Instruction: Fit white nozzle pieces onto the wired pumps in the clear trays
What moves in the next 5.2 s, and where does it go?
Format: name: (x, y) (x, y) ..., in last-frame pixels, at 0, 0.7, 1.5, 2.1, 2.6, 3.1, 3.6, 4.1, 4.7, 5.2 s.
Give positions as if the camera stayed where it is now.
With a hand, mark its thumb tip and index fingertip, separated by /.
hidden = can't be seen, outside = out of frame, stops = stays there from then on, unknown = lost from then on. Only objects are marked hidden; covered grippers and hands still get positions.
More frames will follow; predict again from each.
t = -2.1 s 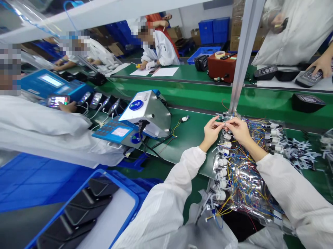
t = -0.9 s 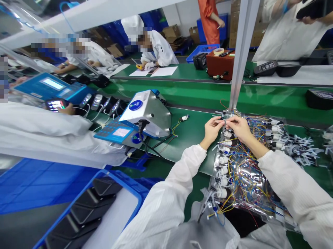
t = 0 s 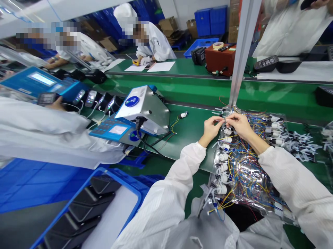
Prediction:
white and black pump with wires: hidden hidden hidden (231, 115) (231, 115) (231, 115) (231, 114) (217, 98) (210, 93) (209, 100)
left hand: (224, 121)/(223, 120) (224, 123)/(224, 120) (224, 120)/(218, 114) (227, 130)/(226, 129) (226, 133)/(226, 126) (226, 134)/(228, 132) (221, 117)/(220, 115) (208, 85)/(210, 89) (201, 66)/(204, 77) (203, 78)/(203, 88)
right hand: (225, 121)/(226, 120) (225, 120)/(227, 120) (224, 119)/(225, 118) (238, 121)/(236, 120) (236, 125)/(234, 123) (236, 121)/(235, 119) (242, 114)/(239, 112) (254, 106)/(255, 103) (233, 114)/(232, 113) (245, 107)/(245, 110)

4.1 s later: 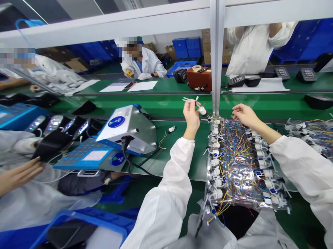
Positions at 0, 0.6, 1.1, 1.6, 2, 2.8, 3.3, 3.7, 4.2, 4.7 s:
white and black pump with wires: (202, 110) (196, 107) (195, 113) (215, 122) (216, 121) (200, 98) (183, 96) (167, 84) (159, 91) (182, 94)
white and black pump with wires: hidden hidden hidden hidden hidden hidden hidden (206, 129) (203, 137) (203, 137)
left hand: (192, 100)/(194, 103) (186, 86)/(188, 94) (188, 95)/(188, 103) (222, 125)/(219, 125) (223, 122)/(221, 124) (204, 95)/(203, 100) (192, 94)/(189, 97) (180, 82)/(178, 85) (169, 84)/(166, 90) (194, 74)/(191, 81)
right hand: (232, 113)/(233, 110) (217, 122)/(217, 121) (225, 115)/(226, 117) (225, 116)/(225, 117) (224, 122)/(224, 122) (232, 115)/(234, 114) (234, 124)/(239, 124) (230, 125)/(235, 125) (232, 128)/(234, 126) (209, 122)/(207, 106)

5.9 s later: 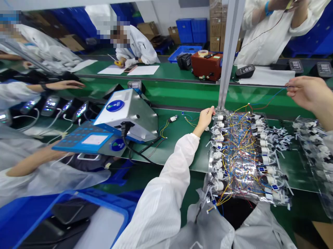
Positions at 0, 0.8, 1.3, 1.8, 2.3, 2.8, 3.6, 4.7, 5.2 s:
white and black pump with wires: (217, 113) (220, 112) (221, 114) (222, 114) (221, 114) (221, 115) (221, 114) (219, 119) (219, 119)
white and black pump with wires: (207, 129) (207, 129) (207, 129) (207, 129) (207, 129) (207, 129) (207, 129) (201, 132) (195, 54)
left hand: (213, 106)/(214, 114) (219, 107)/(220, 104) (223, 112)/(222, 111) (222, 111)/(221, 110) (222, 112)/(221, 110) (223, 114)/(221, 112) (222, 114)/(221, 109) (203, 133)/(203, 133) (176, 15)/(186, 31)
right hand: (287, 86)/(292, 82) (221, 108)/(223, 107) (224, 111)/(225, 110) (224, 112)/(225, 111) (223, 113)/(224, 114) (223, 114)/(223, 114) (223, 113)/(223, 114) (228, 122)/(225, 122) (195, 120)/(193, 101)

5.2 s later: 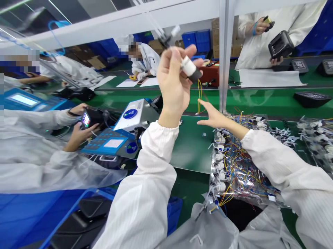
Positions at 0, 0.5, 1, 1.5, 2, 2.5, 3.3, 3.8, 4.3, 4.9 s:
white and black pump with wires: (190, 69) (187, 89) (219, 114) stops
left hand: (174, 44)/(182, 53) (177, 80)/(180, 80) (216, 113)/(215, 109) (215, 110)/(216, 111) (215, 109)/(216, 109) (218, 108)/(218, 107) (220, 110)/(221, 111) stops
right hand: (197, 123)/(195, 106) (262, 84)/(267, 90) (286, 87)/(288, 84) (262, 101)/(261, 102) (259, 108)/(258, 108) (238, 92)/(242, 90) (219, 108)/(221, 108) (219, 109)/(221, 110) stops

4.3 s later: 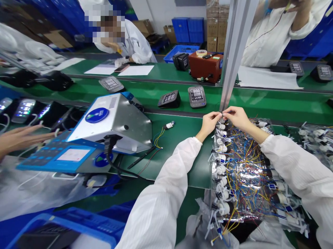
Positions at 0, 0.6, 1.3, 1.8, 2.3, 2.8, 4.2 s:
left hand: (222, 115)/(222, 115) (222, 114)/(222, 115) (223, 115)/(223, 115) (223, 113)/(223, 115) (223, 114)/(223, 114) (223, 117)/(225, 117) (233, 117)/(237, 115)
right hand: (222, 114)/(223, 114) (223, 114)/(224, 114) (222, 114)/(223, 114) (223, 114)/(225, 114) (223, 114)/(225, 113) (224, 115)/(226, 115) (258, 146)/(255, 142)

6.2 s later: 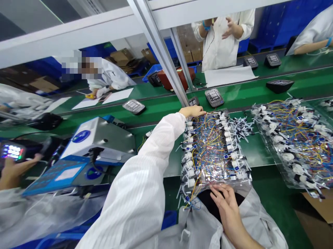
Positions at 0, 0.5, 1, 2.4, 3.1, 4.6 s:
clear plastic tray of wired pumps: (212, 150) (213, 150) (215, 149) outside (314, 143) (310, 149)
left hand: (206, 113)/(204, 113) (211, 116)/(205, 117) (212, 113)/(207, 114) (314, 79)/(291, 84) (295, 96)/(279, 99) (190, 164)/(191, 156)
right hand: (220, 195)/(222, 188) (218, 182)/(222, 174) (220, 177)/(226, 167) outside outside (258, 197)/(263, 203)

